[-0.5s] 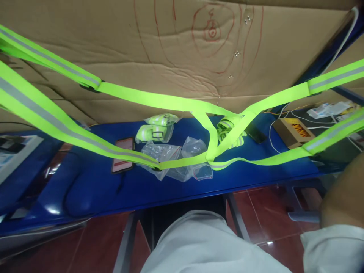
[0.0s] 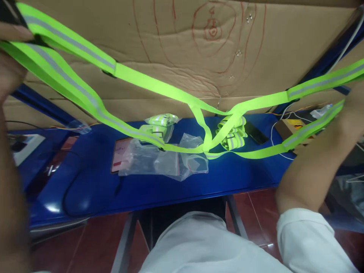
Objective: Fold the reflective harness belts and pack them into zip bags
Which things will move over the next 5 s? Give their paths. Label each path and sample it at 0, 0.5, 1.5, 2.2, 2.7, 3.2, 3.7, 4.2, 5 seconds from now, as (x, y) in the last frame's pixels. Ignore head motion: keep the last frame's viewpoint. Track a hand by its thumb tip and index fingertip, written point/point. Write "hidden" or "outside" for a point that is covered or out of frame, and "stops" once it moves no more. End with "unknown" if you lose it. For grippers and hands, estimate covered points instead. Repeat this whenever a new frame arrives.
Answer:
neon yellow reflective harness belt: hidden (195, 118) (194, 119) (198, 110) (191, 118) (192, 120) (190, 120) (187, 125) (197, 124)

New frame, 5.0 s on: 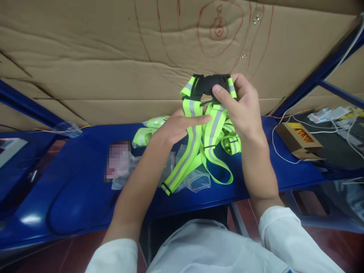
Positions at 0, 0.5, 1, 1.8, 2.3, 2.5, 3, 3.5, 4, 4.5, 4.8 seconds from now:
neon yellow reflective harness belt: (205, 129) (203, 136) (195, 136) (205, 128) (210, 123) (209, 125) (203, 129) (201, 132) (203, 132) (202, 133) (201, 139)
left hand: (215, 122)/(216, 107) (214, 111)/(213, 108) (205, 112)/(201, 107) (218, 112)/(213, 99) (216, 132)/(219, 97) (216, 121)/(211, 94) (205, 89)/(205, 102) (217, 110)/(215, 99) (224, 130)/(222, 123) (219, 135)/(217, 132) (222, 137)/(216, 132)
right hand: (214, 86)/(219, 89) (214, 100)/(207, 92) (202, 122)/(200, 106) (211, 103)/(216, 74) (239, 74)/(228, 90) (231, 77)/(220, 93) (215, 100)/(210, 80) (213, 91)/(204, 69) (217, 89)/(219, 101) (209, 97)/(211, 107) (197, 127)/(192, 103)

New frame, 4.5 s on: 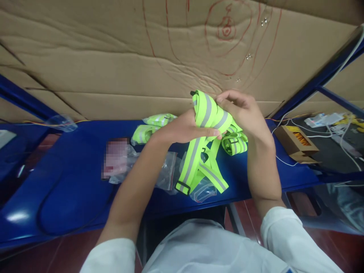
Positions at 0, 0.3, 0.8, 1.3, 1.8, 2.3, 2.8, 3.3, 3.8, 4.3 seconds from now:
neon yellow reflective harness belt: (206, 133) (206, 139) (216, 122) (210, 130) (208, 126) (214, 120) (212, 118) (208, 132) (195, 120) (214, 126)
left hand: (224, 135)/(221, 132) (228, 137)/(220, 131) (231, 139)/(226, 132) (227, 142)/(220, 141) (222, 135)/(218, 133) (221, 139)/(222, 139) (226, 134)/(226, 130) (227, 137)/(224, 129) (212, 126)/(208, 126) (192, 117)/(204, 130)
right hand: (216, 96)/(216, 106) (203, 126)/(198, 101) (224, 92)/(220, 94) (218, 95)/(215, 100) (209, 110)/(210, 94) (223, 86)/(212, 97) (220, 92)/(216, 84) (218, 92)/(199, 118) (202, 135)/(195, 125) (224, 105)/(220, 100)

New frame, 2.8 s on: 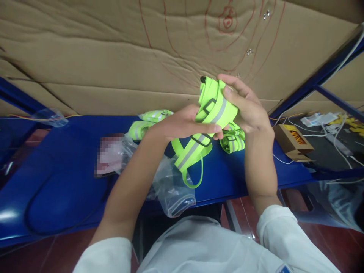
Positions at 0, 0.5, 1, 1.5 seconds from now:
neon yellow reflective harness belt: (212, 115) (207, 129) (195, 117) (214, 123)
left hand: (226, 132)/(226, 128) (227, 135)/(225, 127) (212, 123)/(208, 123) (192, 114)/(203, 127)
right hand: (222, 88)/(217, 80) (220, 87)/(199, 115) (202, 132)/(194, 122) (224, 102)/(220, 97)

